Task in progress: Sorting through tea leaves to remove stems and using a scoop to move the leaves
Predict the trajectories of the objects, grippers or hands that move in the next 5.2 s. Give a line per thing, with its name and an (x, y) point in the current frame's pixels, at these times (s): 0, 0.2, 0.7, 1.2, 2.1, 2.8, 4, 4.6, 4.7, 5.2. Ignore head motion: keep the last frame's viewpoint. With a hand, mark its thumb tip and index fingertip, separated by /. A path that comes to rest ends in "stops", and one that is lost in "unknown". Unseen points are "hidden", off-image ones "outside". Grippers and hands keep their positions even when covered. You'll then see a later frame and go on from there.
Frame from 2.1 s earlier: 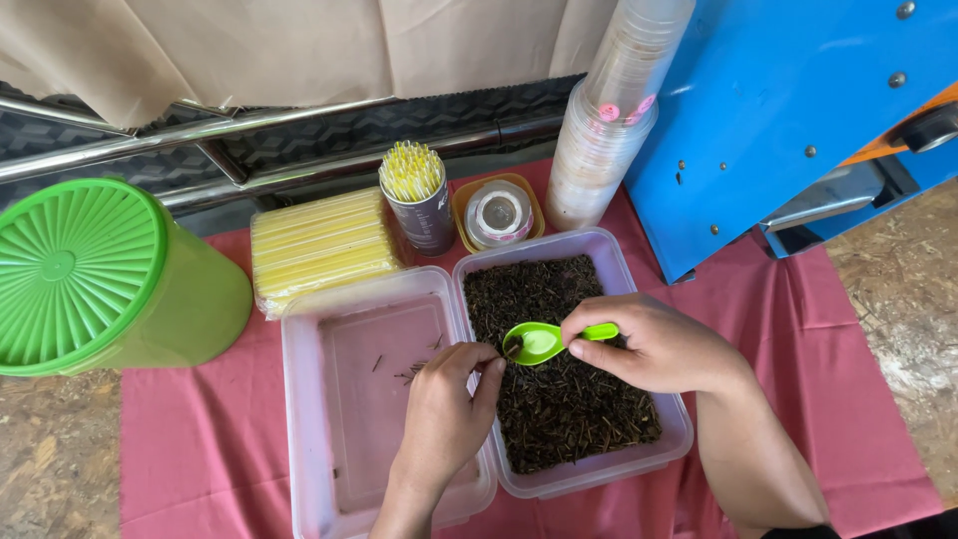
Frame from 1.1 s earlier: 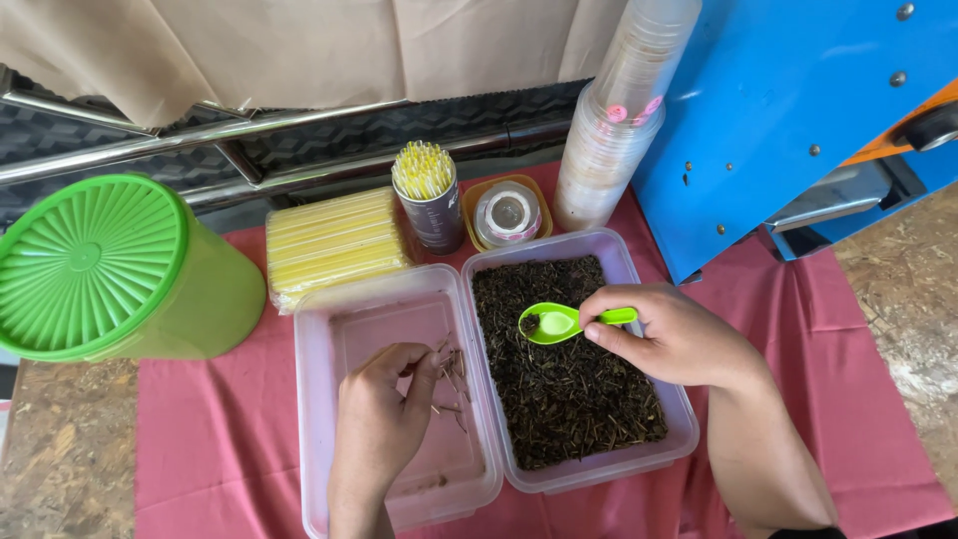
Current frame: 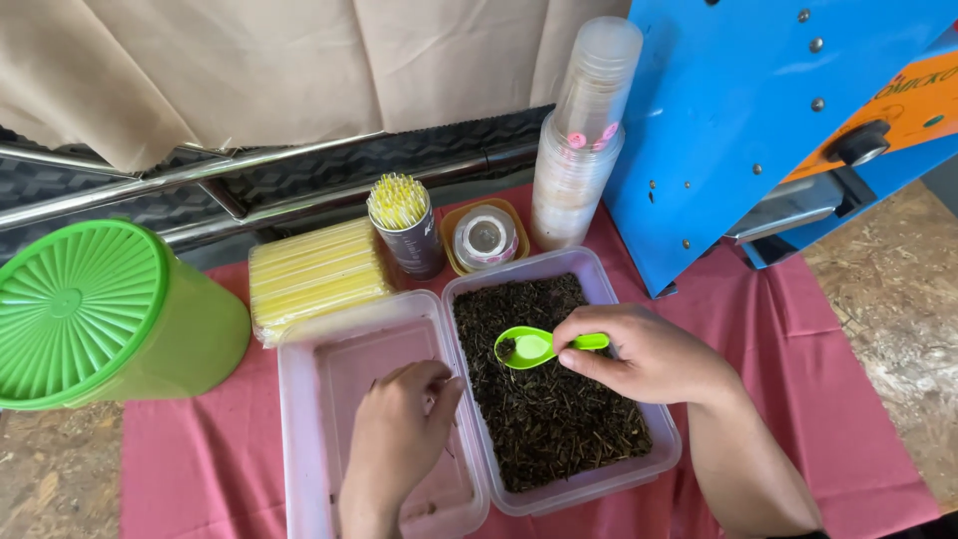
small green plastic scoop: (543, 346) (538, 351) (520, 361) (529, 349) (548, 330) (552, 327) (555, 335) (525, 316) (521, 322) (526, 326)
left hand: (460, 383)/(456, 392) (489, 370)/(485, 374) (474, 367)/(471, 386) (471, 372)/(474, 384) (423, 392)/(435, 394) (406, 391)/(400, 416) (501, 429)/(479, 423) stops
right hand: (561, 358)/(551, 355) (554, 366)/(547, 364) (535, 379)/(532, 377) (544, 363)/(536, 362) (568, 341)/(558, 342) (568, 337)/(556, 329) (566, 336)/(555, 343) (537, 329)/(523, 316) (532, 337)/(523, 328) (544, 342)/(530, 338)

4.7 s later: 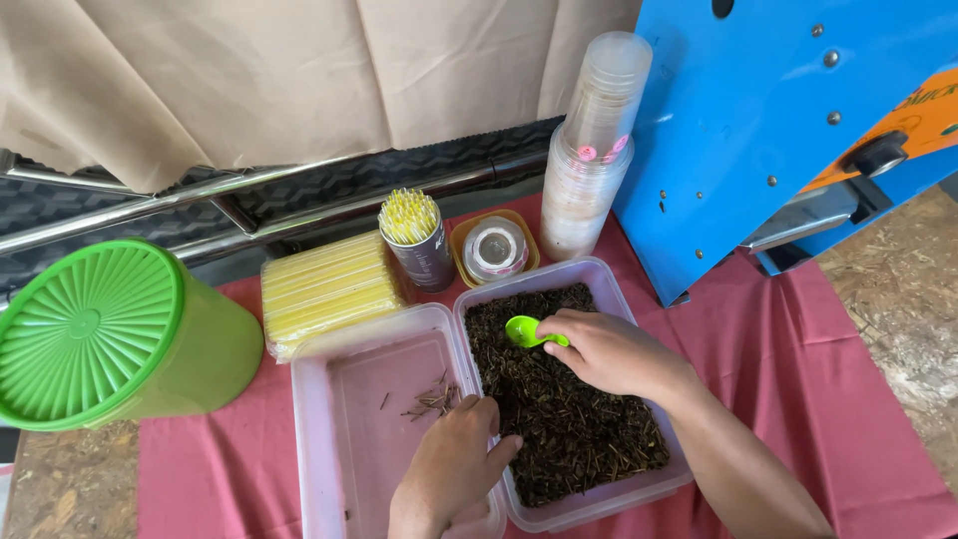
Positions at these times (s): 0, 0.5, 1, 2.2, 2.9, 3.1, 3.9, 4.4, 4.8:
small green plastic scoop: (534, 334) (540, 338) (565, 356) (555, 349) (550, 359) (552, 355) (543, 375) (543, 367) (546, 360)
left hand: (516, 439)/(495, 439) (514, 438)/(492, 440) (515, 439)/(492, 435) (515, 434)/(491, 436) (514, 435)/(492, 435) (513, 433)/(490, 434) (502, 393)/(493, 399) (488, 389)/(487, 400) (486, 387)/(485, 393)
right hand: (546, 348)/(537, 339) (559, 354)/(544, 350) (582, 367)/(569, 360) (571, 357)/(556, 351) (565, 360)/(553, 363) (567, 354)/(558, 360) (568, 377)/(547, 377) (568, 372)/(548, 368) (568, 369)/(551, 367)

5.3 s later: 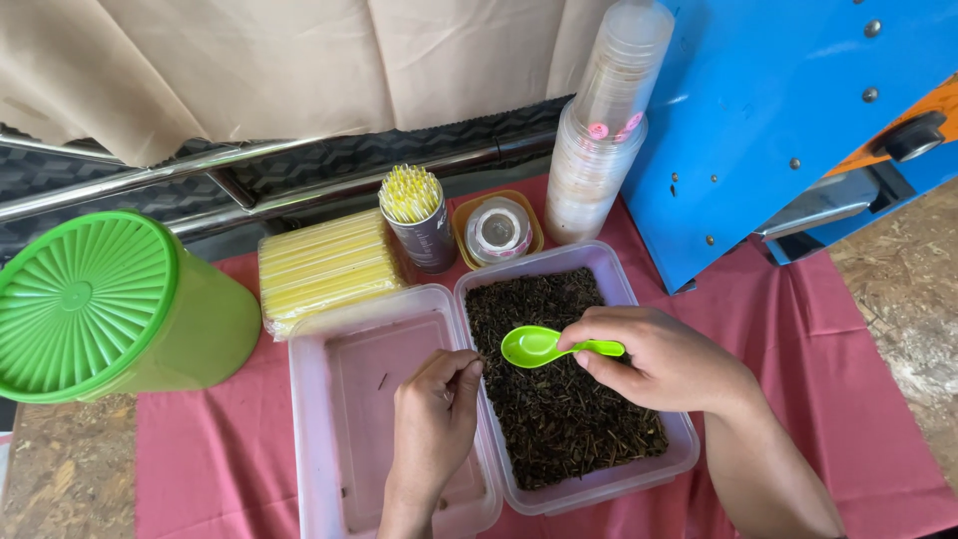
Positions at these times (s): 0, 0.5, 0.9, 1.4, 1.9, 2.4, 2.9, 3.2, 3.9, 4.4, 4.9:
small green plastic scoop: (552, 346) (544, 349) (543, 354) (574, 320) (578, 308) (568, 313) (568, 319) (603, 307) (583, 324) (571, 342) (558, 355)
left hand: (474, 364)/(483, 366) (480, 367)/(488, 369) (483, 374)/(488, 378) (435, 394)/(432, 410) (447, 405)/(450, 410) (488, 410)/(481, 389) (485, 407)/(477, 395) (493, 416)/(480, 401) (493, 418)/(477, 407) (488, 403)/(484, 389) (502, 388)/(500, 355)
right hand: (575, 357)/(557, 352) (569, 362)/(549, 355) (569, 365)/(549, 359) (596, 332)/(578, 320) (594, 316)/(578, 301) (580, 319)/(565, 309) (586, 327)/(567, 315) (621, 312)/(604, 305) (602, 325)/(586, 330) (593, 341)/(576, 343) (580, 357)/(565, 358)

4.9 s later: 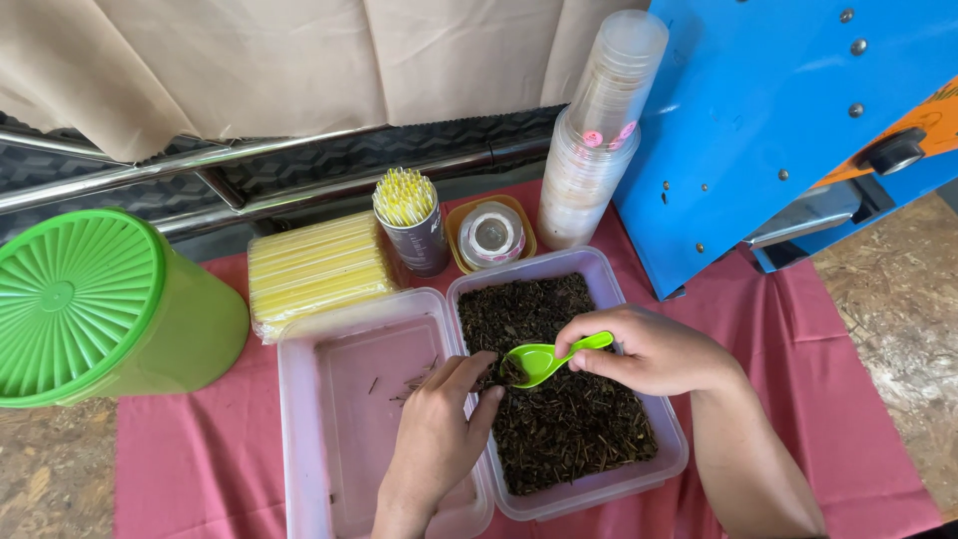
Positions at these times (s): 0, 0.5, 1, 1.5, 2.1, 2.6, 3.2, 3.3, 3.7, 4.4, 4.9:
small green plastic scoop: (551, 358) (543, 374) (542, 365) (542, 379) (541, 383) (548, 360) (553, 347) (553, 348) (552, 347) (548, 351) (548, 355)
thin brown tea stem: hidden hidden hidden hidden hidden (490, 377) (461, 380) (443, 376) (410, 383) hidden hidden
left hand: (495, 391)/(494, 357) (498, 389)/(499, 368) (498, 383)/(493, 364) (504, 393)/(501, 368) (501, 389)/(504, 383) (490, 379)/(493, 376) (457, 386)/(464, 385) (435, 389)/(440, 383) (403, 391)/(405, 403) stops
right hand: (573, 360)/(558, 361) (563, 373)/(545, 375) (563, 367)/(544, 367) (563, 380)/(544, 381) (561, 382)/(542, 383) (574, 367)/(555, 360) (578, 356)/(558, 351) (578, 357)/(558, 351) (581, 358)/(560, 351) (573, 363)/(555, 357) (573, 365)/(554, 359)

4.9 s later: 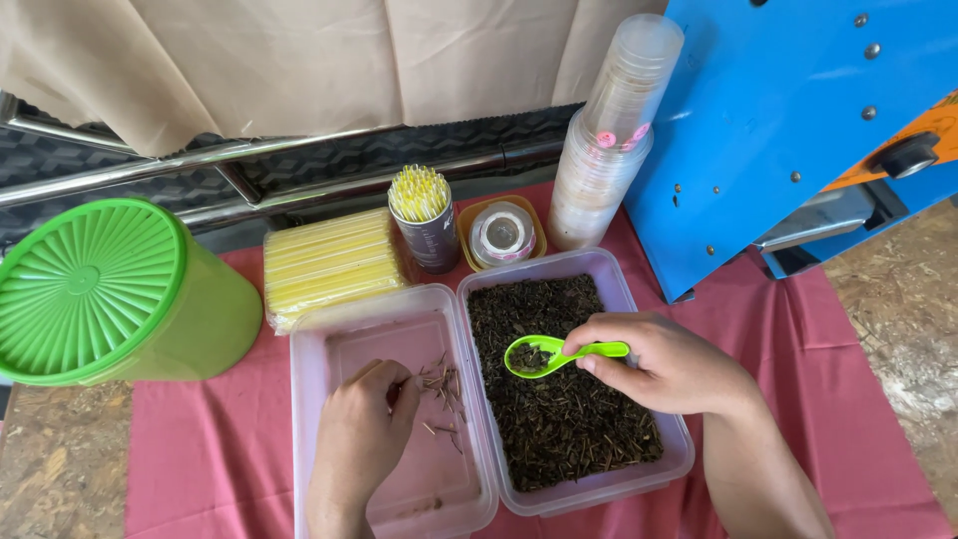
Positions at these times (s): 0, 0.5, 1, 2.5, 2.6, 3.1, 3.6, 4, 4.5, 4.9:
small green plastic scoop: (555, 353) (554, 356) (549, 364) (551, 352) (555, 347) (563, 338) (560, 373) (537, 413) (539, 377) (538, 402)
left hand: (412, 386)/(407, 399) (418, 390)/(411, 395) (514, 394)/(516, 366) (520, 389)/(523, 379) (521, 386)/(523, 381) (503, 398)/(510, 374) (500, 408)/(508, 405) (495, 409)/(506, 398) (494, 396)/(516, 373) (492, 401)/(504, 398)
right hand: (580, 363)/(561, 357) (581, 363)/(560, 359) (572, 370)/(553, 364) (571, 360)/(553, 354) (572, 357)/(556, 351) (577, 351)/(559, 338) (571, 381)/(571, 388) (541, 413)/(557, 426) (545, 384)/(546, 390) (537, 397)/(542, 408)

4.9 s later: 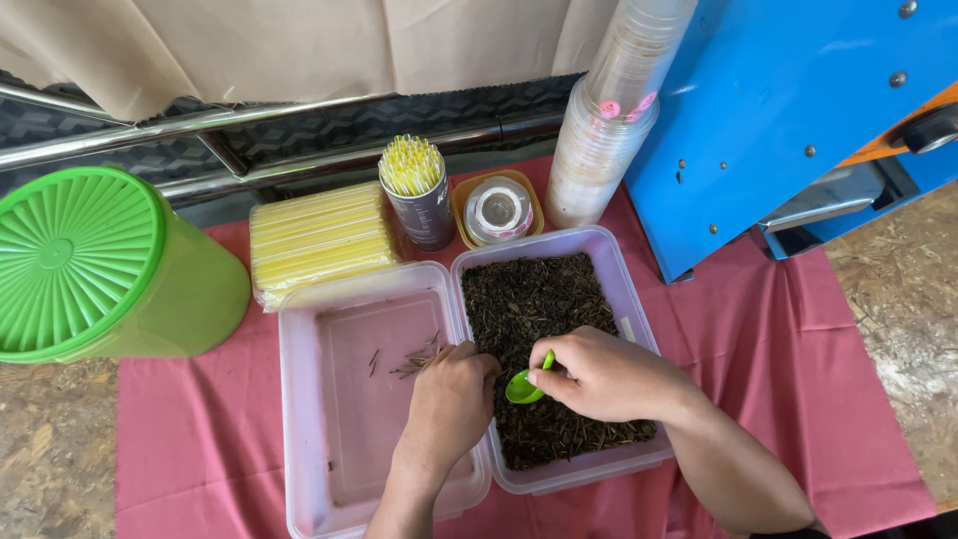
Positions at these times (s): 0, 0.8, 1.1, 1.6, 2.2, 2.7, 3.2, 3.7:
small green plastic scoop: (531, 380) (528, 362) (538, 342) (543, 347) (567, 301) (560, 292) (556, 280) (550, 282)
left hand: (485, 379)/(497, 375) (501, 386)/(511, 371) (484, 351)/(491, 336) (493, 352)/(490, 356) (468, 357)/(470, 365) (400, 370)/(403, 374) (391, 368)/(403, 363) (381, 373)/(392, 368)
right hand: (531, 376)/(535, 386) (531, 364)/(531, 371) (549, 348)/(544, 354) (558, 355)/(547, 357) (585, 317)/(569, 312) (587, 310)/(562, 303) (580, 302)/(553, 289) (573, 306)/(551, 289)

